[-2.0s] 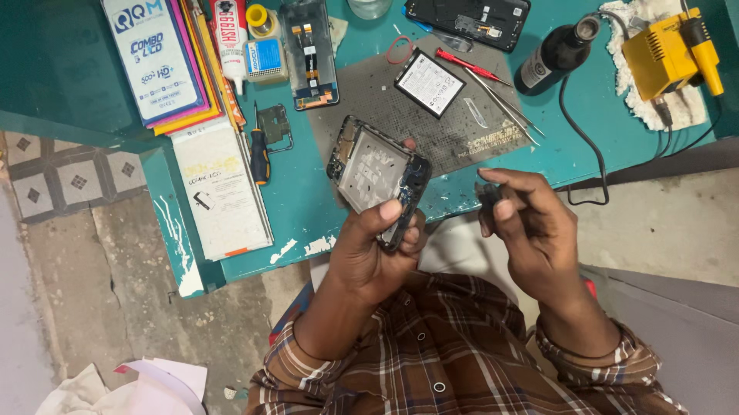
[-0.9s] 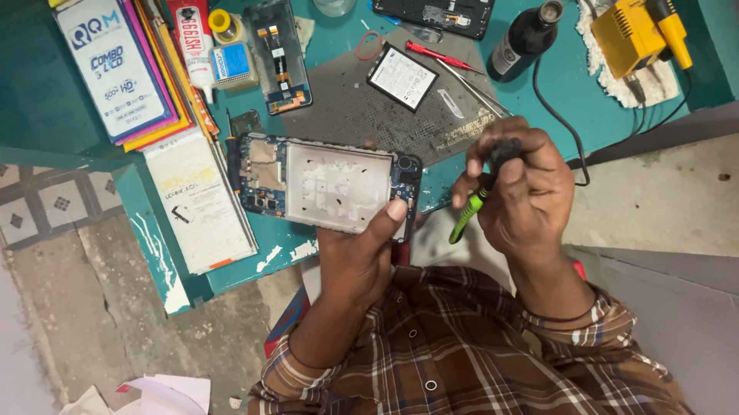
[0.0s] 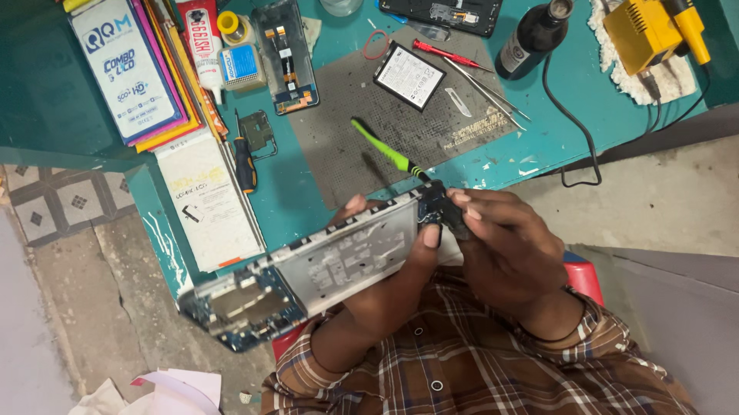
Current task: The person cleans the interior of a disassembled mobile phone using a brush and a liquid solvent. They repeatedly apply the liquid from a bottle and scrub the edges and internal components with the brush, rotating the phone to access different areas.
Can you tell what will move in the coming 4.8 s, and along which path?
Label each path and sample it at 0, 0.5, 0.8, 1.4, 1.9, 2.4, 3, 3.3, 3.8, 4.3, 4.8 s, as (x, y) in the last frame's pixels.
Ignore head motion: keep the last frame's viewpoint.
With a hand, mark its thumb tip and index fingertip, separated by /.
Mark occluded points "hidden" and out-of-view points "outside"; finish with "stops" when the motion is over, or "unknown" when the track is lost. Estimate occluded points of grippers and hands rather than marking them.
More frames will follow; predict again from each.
disassembled phone frame: (329, 265) (343, 295) (342, 288) (329, 273) (316, 169) (347, 170) (360, 174) (340, 168) (330, 243) (355, 286) (376, 288)
green and black toothbrush: (410, 168) (412, 168) (415, 166) (410, 162) (449, 198) (464, 185) (462, 189) (462, 142) (416, 152) (423, 144) (431, 140)
left hand: (435, 232)/(370, 193) (429, 237)/(377, 218) (427, 231)/(372, 206) (414, 223)/(371, 201) (370, 185)/(335, 129) (363, 190)/(374, 131) (366, 205)/(385, 141) (405, 210)/(377, 140) (448, 229)/(440, 194) (463, 232)/(437, 197) (459, 224)/(439, 207)
right hand: (457, 219)/(468, 214) (451, 227)/(450, 219) (448, 225)/(447, 217) (438, 220)/(436, 203) (512, 189)/(522, 175) (548, 192)/(552, 178) (540, 196)/(542, 180) (559, 177)/(575, 164) (490, 217)/(520, 212) (473, 215)/(499, 210) (468, 218)/(488, 215)

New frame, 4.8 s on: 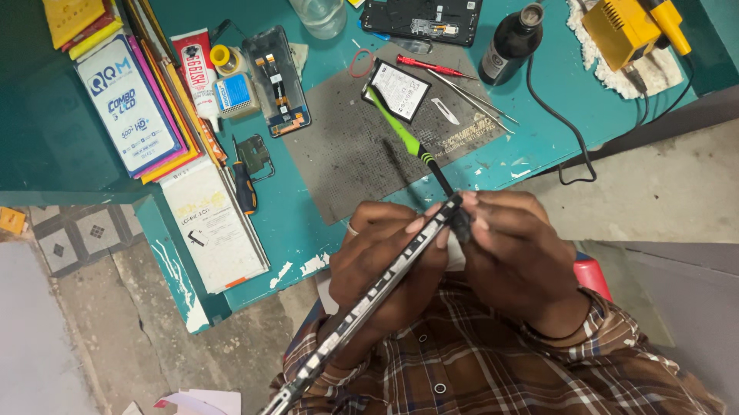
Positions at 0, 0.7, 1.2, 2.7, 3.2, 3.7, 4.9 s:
disassembled phone frame: (367, 302) (334, 282) (327, 271) (387, 194) (373, 170) (374, 158) (414, 215)
green and black toothbrush: (420, 151) (410, 167) (406, 170) (428, 85) stops
left hand: (446, 234)/(421, 221) (434, 234)/(416, 218) (423, 223)/(414, 217) (392, 211)/(414, 215) (418, 233)/(390, 204) (413, 196)/(391, 175) (434, 252)/(420, 222)
right hand: (458, 226)/(474, 223) (447, 229)/(452, 224) (437, 229)/(440, 222) (414, 223)/(408, 213) (413, 220)/(419, 197) (404, 195)/(411, 172) (436, 239)/(449, 216)

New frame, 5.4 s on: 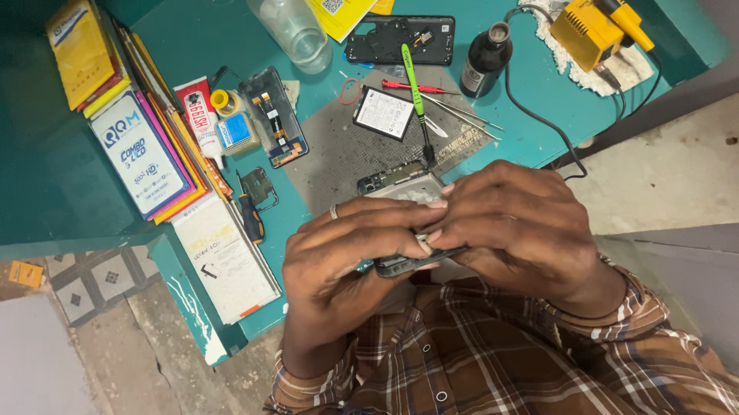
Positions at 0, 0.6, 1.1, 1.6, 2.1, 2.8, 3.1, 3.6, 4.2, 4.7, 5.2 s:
disassembled phone frame: (406, 205) (394, 197) (390, 200) (397, 219) (364, 232) (329, 229) (330, 229) (364, 210) (387, 212) (396, 208) (402, 208)
small scalpel blade: (435, 128) (435, 128) (435, 128) (435, 128) (435, 128) (435, 128) (436, 129) (437, 165) (440, 251) stops
left hand: (435, 266)/(423, 245) (428, 276)/(426, 254) (426, 280)/(427, 259) (418, 286)/(388, 230) (352, 231)/(383, 211) (321, 233)/(336, 192) (314, 235)/(335, 189) (287, 206)/(369, 174) (318, 200)/(394, 175) (324, 196)/(404, 173) (333, 196)/(414, 177)
right hand: (431, 251)/(443, 233) (434, 257)/(443, 241) (429, 260)/(443, 242) (431, 248)/(432, 240) (409, 291)/(395, 268) (438, 128)/(445, 123) (441, 129)/(446, 123) (491, 165)/(497, 156) (454, 249)/(487, 247) (462, 256)/(487, 250) (461, 259)/(472, 256)

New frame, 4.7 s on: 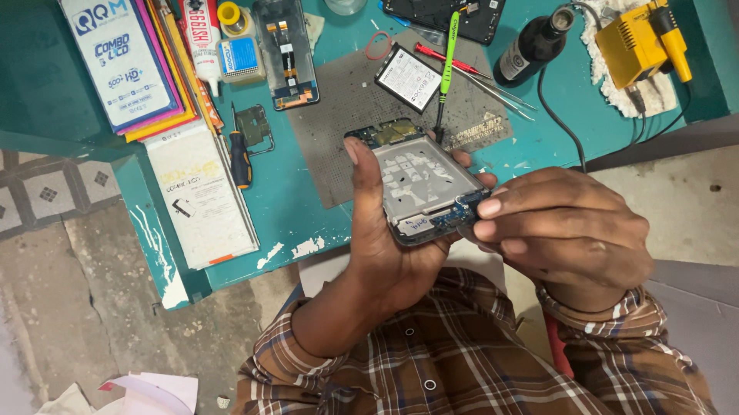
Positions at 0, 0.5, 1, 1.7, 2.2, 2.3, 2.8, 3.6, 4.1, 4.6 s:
left hand: (343, 151)/(433, 146) (351, 153)/(441, 152) (350, 151)/(451, 158) (344, 153)/(442, 151) (354, 149)/(457, 159) (354, 153)/(458, 163) (350, 153)/(446, 153) (354, 152)/(448, 158) (352, 151)/(447, 152) (349, 156)/(442, 153)
right hand: (485, 244)/(512, 243) (483, 247)/(495, 247) (518, 217)/(521, 208) (489, 231)/(515, 237) (477, 229)/(509, 236) (487, 219)/(520, 220) (490, 224)/(526, 225) (483, 235)/(509, 234) (508, 241)/(525, 234) (493, 248)/(507, 240)

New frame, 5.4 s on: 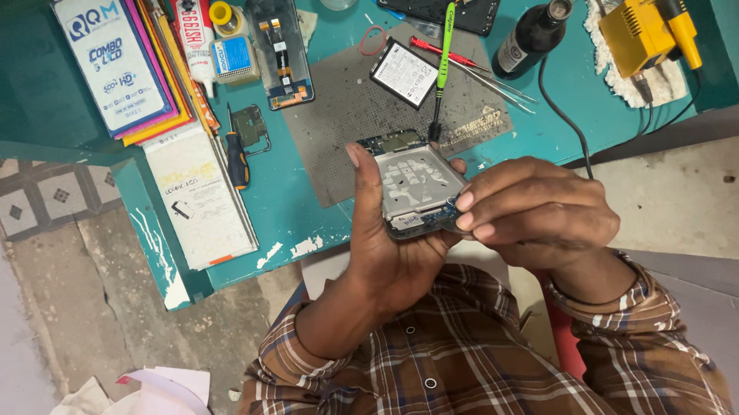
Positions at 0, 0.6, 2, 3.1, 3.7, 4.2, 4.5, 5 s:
right hand: (473, 237)/(491, 231) (477, 236)/(502, 238) (468, 237)/(491, 228) (476, 259)/(480, 247) (466, 230)/(485, 224) (472, 236)/(497, 233) (467, 240)/(487, 235) (469, 239)/(482, 236)

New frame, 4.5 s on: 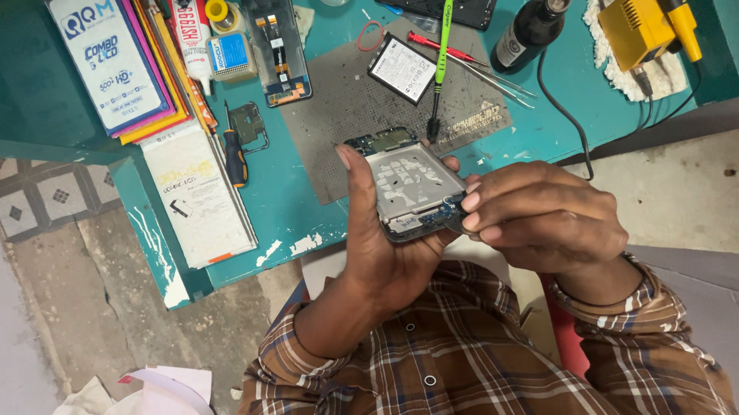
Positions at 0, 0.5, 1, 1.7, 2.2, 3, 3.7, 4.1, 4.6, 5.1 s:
right hand: (467, 234)/(487, 229) (468, 233)/(482, 229) (463, 231)/(488, 223) (470, 232)/(497, 229) (467, 243)/(480, 234) (494, 219)/(507, 211) (472, 248)/(477, 232) (466, 232)/(488, 230) (471, 236)/(499, 228) (471, 235)/(503, 228)

